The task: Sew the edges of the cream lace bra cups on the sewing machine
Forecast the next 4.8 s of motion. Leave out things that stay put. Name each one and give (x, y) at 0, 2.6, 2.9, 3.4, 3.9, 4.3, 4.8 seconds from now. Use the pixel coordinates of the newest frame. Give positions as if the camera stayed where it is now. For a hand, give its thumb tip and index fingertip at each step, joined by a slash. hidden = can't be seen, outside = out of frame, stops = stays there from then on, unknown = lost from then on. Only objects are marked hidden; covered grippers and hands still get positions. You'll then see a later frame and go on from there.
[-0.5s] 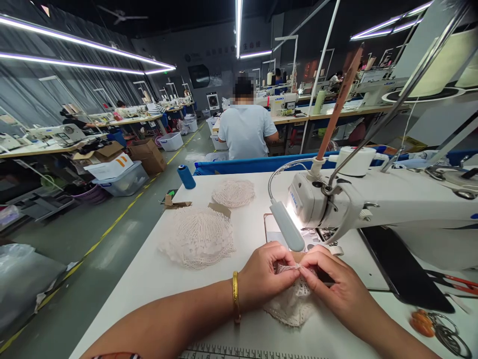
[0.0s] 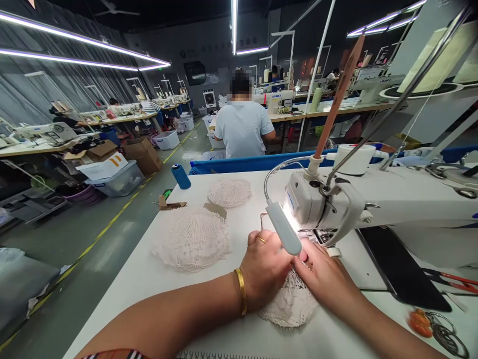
cream lace bra cup: (290, 300) (292, 247) (295, 249) (292, 258) (294, 267) (294, 265) (297, 252)
left hand: (288, 258)/(292, 256) (283, 257)/(290, 259) (291, 265)/(291, 258) (291, 267)/(283, 275) (287, 278)/(289, 285) (283, 268)/(288, 269) (287, 256)/(291, 261)
right hand: (293, 254)/(300, 261) (307, 256)/(300, 254) (306, 252)/(303, 261) (305, 262)/(303, 271) (305, 283)/(308, 291) (306, 270)/(300, 273) (302, 254)/(298, 259)

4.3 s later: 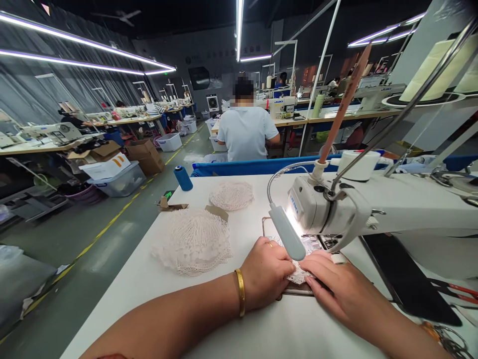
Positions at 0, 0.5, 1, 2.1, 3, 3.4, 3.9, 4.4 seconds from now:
cream lace bra cup: (297, 271) (300, 258) (294, 265) (285, 249) (283, 248) (300, 280) (301, 286) (301, 277)
left hand: (285, 274)/(290, 276) (289, 262)/(294, 267) (288, 284)/(292, 294) (283, 266)/(282, 273) (290, 270)/(270, 266) (279, 267)/(272, 270) (292, 282)/(283, 282) (288, 269)/(282, 269)
right hand: (309, 277)/(303, 280) (305, 261)/(301, 265) (307, 292)/(302, 293) (310, 272)/(299, 272) (313, 264)/(302, 250) (326, 266)/(313, 266) (320, 278)/(303, 283) (323, 271)/(305, 269)

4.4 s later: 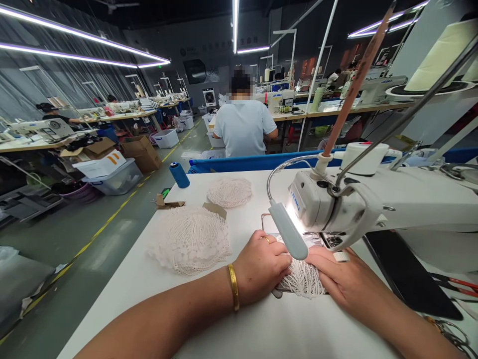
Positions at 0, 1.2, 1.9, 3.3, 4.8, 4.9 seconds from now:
cream lace bra cup: (301, 274) (286, 247) (282, 238) (284, 273) (290, 274) (291, 274)
left hand: (288, 267)/(282, 266) (282, 263)/(282, 269) (285, 251)/(275, 244) (293, 266)/(289, 274) (288, 263)/(282, 272) (288, 264)/(281, 272)
right hand: (323, 267)/(305, 265) (320, 270)/(297, 262) (316, 263)/(298, 248) (298, 264)/(297, 266) (301, 265)/(297, 274) (305, 267)/(299, 275)

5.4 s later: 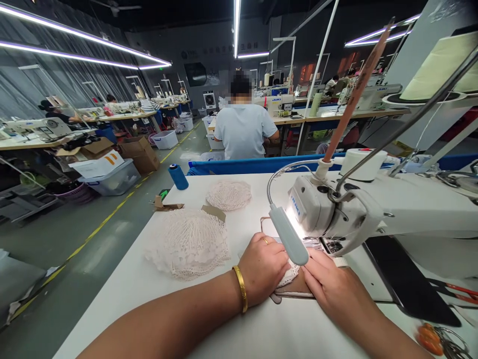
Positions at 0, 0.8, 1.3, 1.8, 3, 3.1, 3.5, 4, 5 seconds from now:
cream lace bra cup: (291, 269) (290, 264) (291, 256) (288, 255) (286, 252) (285, 252) (284, 251) (280, 241) (302, 272)
left hand: (288, 259)/(281, 267) (290, 263)/(280, 264) (278, 261)/(285, 263) (291, 264)/(289, 264) (281, 269)/(283, 276) (284, 267)/(284, 272) (283, 271)/(283, 280) (280, 256)/(276, 265) (283, 270)/(277, 270)
right hand: (312, 266)/(304, 275) (311, 265)/(302, 270) (303, 263)/(296, 264) (305, 261)/(303, 267) (311, 271)/(301, 276) (312, 269)/(298, 272) (311, 276)/(296, 273) (311, 268)/(297, 270) (325, 269)/(319, 280)

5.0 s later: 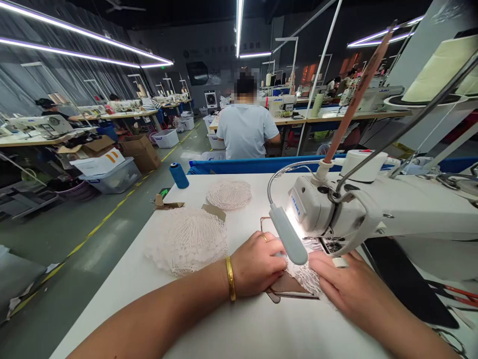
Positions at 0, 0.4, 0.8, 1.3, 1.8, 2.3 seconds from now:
cream lace bra cup: (300, 272) (297, 275) (297, 272) (289, 257) (280, 241) (278, 249)
left hand: (282, 269)/(276, 269) (285, 281)/(279, 286) (281, 273)/(280, 282) (283, 268)/(281, 273) (281, 256)/(275, 262) (282, 230)/(278, 231)
right hand: (323, 269)/(317, 280) (315, 278)/(299, 282) (315, 274)/(303, 280) (315, 276)/(296, 277) (317, 269)/(296, 260) (313, 264)/(293, 246)

